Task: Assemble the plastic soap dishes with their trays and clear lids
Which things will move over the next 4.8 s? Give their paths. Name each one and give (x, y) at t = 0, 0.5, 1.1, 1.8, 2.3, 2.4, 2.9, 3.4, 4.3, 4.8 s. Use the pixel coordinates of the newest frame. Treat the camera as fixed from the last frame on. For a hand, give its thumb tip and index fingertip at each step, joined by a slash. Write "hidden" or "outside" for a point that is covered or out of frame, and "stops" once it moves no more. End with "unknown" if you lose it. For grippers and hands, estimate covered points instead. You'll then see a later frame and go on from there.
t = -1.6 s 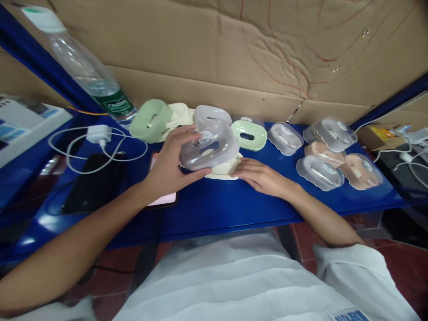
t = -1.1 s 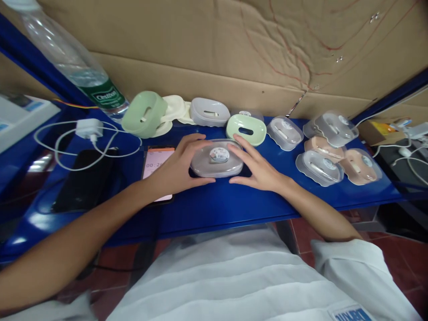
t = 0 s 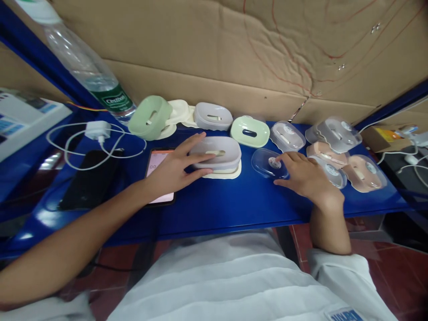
lavender slotted soap tray: (215, 152) (220, 160) (220, 162) (219, 159) (214, 159) (215, 161) (226, 174) (228, 171) (230, 174) (256, 157)
clear lid with sticker: (269, 163) (273, 165) (273, 165) (273, 165) (262, 156) (259, 155) (224, 171) (226, 170) (231, 171) (258, 153)
cream soap dish base: (223, 170) (219, 176) (219, 169) (219, 161) (215, 159) (215, 161) hidden hidden hidden hidden
left hand: (211, 171)/(215, 156) (213, 177)/(218, 163) (211, 177)/(221, 163) (209, 175)/(215, 165) (208, 171)/(207, 140) (210, 173)/(205, 136) (219, 190)/(220, 152) (220, 189)/(222, 158) (216, 185)/(222, 160) (214, 180)/(219, 151)
right hand: (270, 176)/(273, 162) (228, 178)/(219, 168) (230, 177)/(220, 171) (240, 175)/(232, 150) (261, 173)/(257, 145) (256, 171)/(254, 141) (235, 192)/(223, 162) (237, 187)/(225, 164) (236, 194)/(226, 161) (256, 176)/(256, 143)

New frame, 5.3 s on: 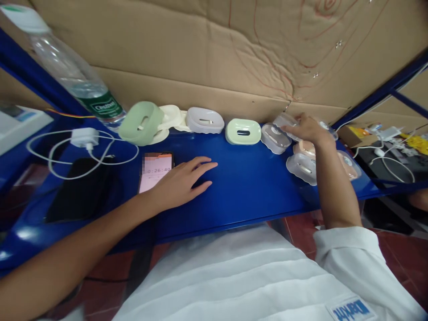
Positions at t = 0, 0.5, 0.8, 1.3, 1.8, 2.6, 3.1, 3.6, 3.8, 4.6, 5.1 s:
green slotted soap tray: (243, 132) (243, 132) (241, 132) (218, 154) (222, 166) (220, 166) (221, 164) (243, 157) (233, 159) (225, 162) (220, 166)
lavender slotted soap tray: (205, 120) (205, 120) (205, 120) (205, 120) (203, 121) (233, 144) (249, 145) stops
cream soap dish base: (183, 121) (183, 121) (183, 121) (183, 121) (183, 121) (183, 121) (204, 127) (206, 161) (199, 163) (219, 182) (217, 181)
left hand: (211, 182)/(217, 165) (209, 184)/(213, 179) (209, 184)/(213, 179) (207, 181)/(216, 171) (209, 184)/(215, 178) (189, 153)/(197, 140) (199, 142)/(202, 135) (201, 162)/(205, 145) (204, 174)/(199, 147) (211, 195)/(222, 168) (211, 184)/(217, 169)
right hand: (281, 129)/(296, 119) (280, 124)/(288, 120) (249, 137)/(248, 119) (228, 169)/(220, 163) (212, 136)/(207, 123) (238, 152)/(235, 148) (228, 179)/(221, 174) (242, 166)/(232, 157) (236, 171)/(227, 163) (226, 178)/(223, 170) (222, 183)/(210, 175)

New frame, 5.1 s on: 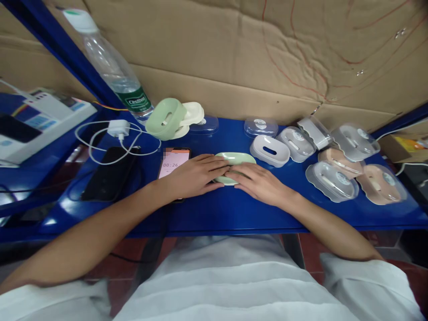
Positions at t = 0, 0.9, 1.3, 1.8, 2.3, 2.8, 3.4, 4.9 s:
green slotted soap tray: (235, 167) (234, 168) (235, 171) (239, 181) (241, 182) (240, 183) (239, 182) (242, 180)
lavender slotted soap tray: (270, 151) (255, 139) (252, 147) (250, 153) stops
cream soap dish base: (231, 183) (234, 170) (235, 172) (239, 181) (240, 182) (240, 184) hidden hidden
clear lid with sticker: (261, 126) (261, 126) (261, 126) (260, 126) (244, 127) (237, 126) (239, 178) (242, 177)
left hand: (224, 184)/(232, 170) (224, 180)/(232, 160) (222, 184)/(226, 174) (224, 193)/(228, 185) (225, 194)/(231, 185) (226, 195)/(229, 187) (227, 193)/(237, 175) (228, 191)/(244, 176)
right hand: (235, 185)/(224, 176) (256, 153)/(255, 142) (250, 158)/(247, 148) (262, 140)/(260, 127) (265, 140)/(257, 131) (241, 122)/(239, 115) (247, 195)/(239, 177) (245, 202)/(239, 176)

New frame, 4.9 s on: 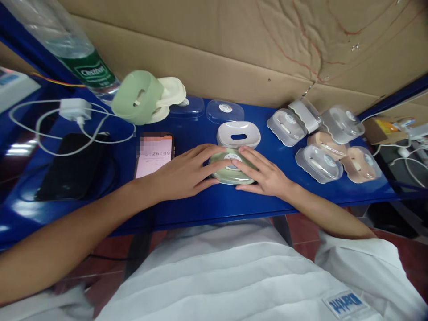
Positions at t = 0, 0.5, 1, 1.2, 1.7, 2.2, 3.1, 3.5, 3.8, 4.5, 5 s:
green slotted soap tray: (233, 167) (241, 168) (264, 103) (256, 108) (258, 115) stops
lavender slotted soap tray: (239, 136) (239, 136) (236, 138) (227, 150) (223, 154) (224, 158) (224, 143) (223, 152) (222, 152) (217, 156) (218, 161)
green slotted soap tray: (137, 97) (137, 97) (137, 97) (137, 97) (137, 97) (137, 97) (137, 97) (137, 97) (137, 97) (186, 107) (139, 91)
cream soap dish base: (172, 91) (172, 91) (172, 91) (172, 91) (172, 91) (169, 91) (228, 162) (225, 164) (222, 161) (217, 158) (218, 162)
clear lid with sticker: (233, 163) (242, 164) (265, 100) (257, 104) (259, 111) stops
left hand: (218, 179)/(235, 163) (217, 171)/(227, 138) (220, 173)/(229, 150) (215, 172)/(220, 164) (213, 173)/(213, 170) (217, 176)/(220, 171) (211, 156)/(213, 153) (212, 166)/(216, 167) (212, 165)/(213, 162) (184, 124)/(185, 118) (153, 106)/(146, 100)
right hand: (236, 189)/(229, 163) (247, 188)/(241, 158) (259, 114)/(268, 95) (249, 111)/(257, 96) (232, 128)/(226, 108) (183, 108)/(171, 97) (253, 141)/(247, 145) (237, 171)/(225, 154) (236, 168)/(225, 155) (233, 173)/(221, 158) (234, 148)/(227, 131)

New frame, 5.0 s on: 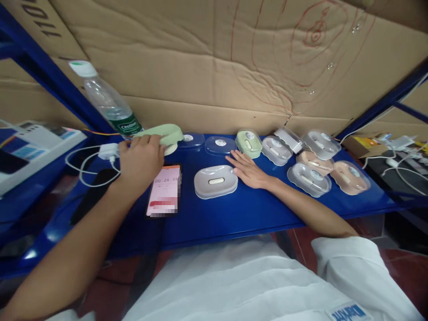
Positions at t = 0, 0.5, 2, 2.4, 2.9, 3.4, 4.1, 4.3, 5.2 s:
lavender slotted soap tray: (216, 181) (216, 181) (214, 176) (215, 175) (249, 137) (262, 133) stops
green slotted soap tray: (159, 136) (157, 145) (157, 145) (157, 145) (157, 145) (154, 141) (155, 144) (158, 142) (162, 149)
cream soap dish base: (169, 148) (169, 148) (169, 148) (169, 148) (169, 148) (169, 148) (181, 143) (184, 143) (206, 159)
clear lid with sticker: (220, 145) (226, 157) (214, 173) (215, 172) (250, 133) (263, 130) stops
clear lid with sticker: (191, 140) (191, 140) (191, 140) (191, 140) (191, 140) (191, 140) (200, 145) (200, 143) (231, 160)
left hand: (167, 146)/(163, 141) (205, 181)/(210, 169) (210, 192)/(207, 160) (212, 190)/(208, 160) (199, 166)/(195, 144) (192, 157)/(184, 140) (180, 157)/(183, 153) (184, 160)/(187, 154) (197, 169)/(195, 167)
right hand: (231, 171)/(225, 158) (232, 169)/(229, 157) (229, 187)/(216, 173) (227, 191)/(216, 172) (251, 151)/(253, 134) (245, 158)/(247, 136) (205, 165)/(195, 150) (199, 158)/(192, 142) (232, 168)/(231, 156)

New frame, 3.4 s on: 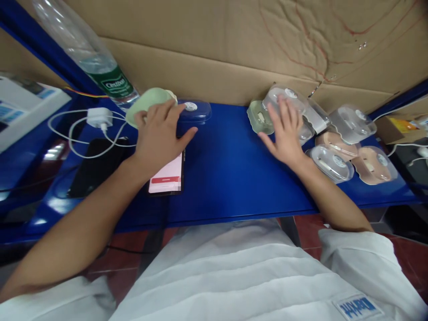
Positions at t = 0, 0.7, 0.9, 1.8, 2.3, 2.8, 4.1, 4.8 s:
green slotted soap tray: (148, 104) (152, 110) (154, 108) (160, 117) (160, 113) (211, 132) (218, 139) (219, 143)
cream soap dish base: (171, 96) (183, 111) (187, 111) (212, 133) (207, 137) (219, 145) (218, 152) (219, 153)
clear lid with sticker: (195, 111) (206, 114) (206, 113) (244, 136) (248, 138) (268, 144) stops
left hand: (197, 129)/(186, 108) (183, 129)/(186, 124) (187, 133)/(191, 126) (202, 144)/(200, 142) (168, 124)/(167, 116) (208, 148)/(214, 145) (209, 153)/(214, 143) (212, 162)/(215, 153)
right hand: (258, 135)/(264, 106) (210, 141)/(200, 121) (204, 132)/(196, 112) (242, 146)/(241, 131) (238, 152)/(230, 142) (240, 151)/(230, 134) (233, 157)/(226, 144) (233, 157)/(225, 144)

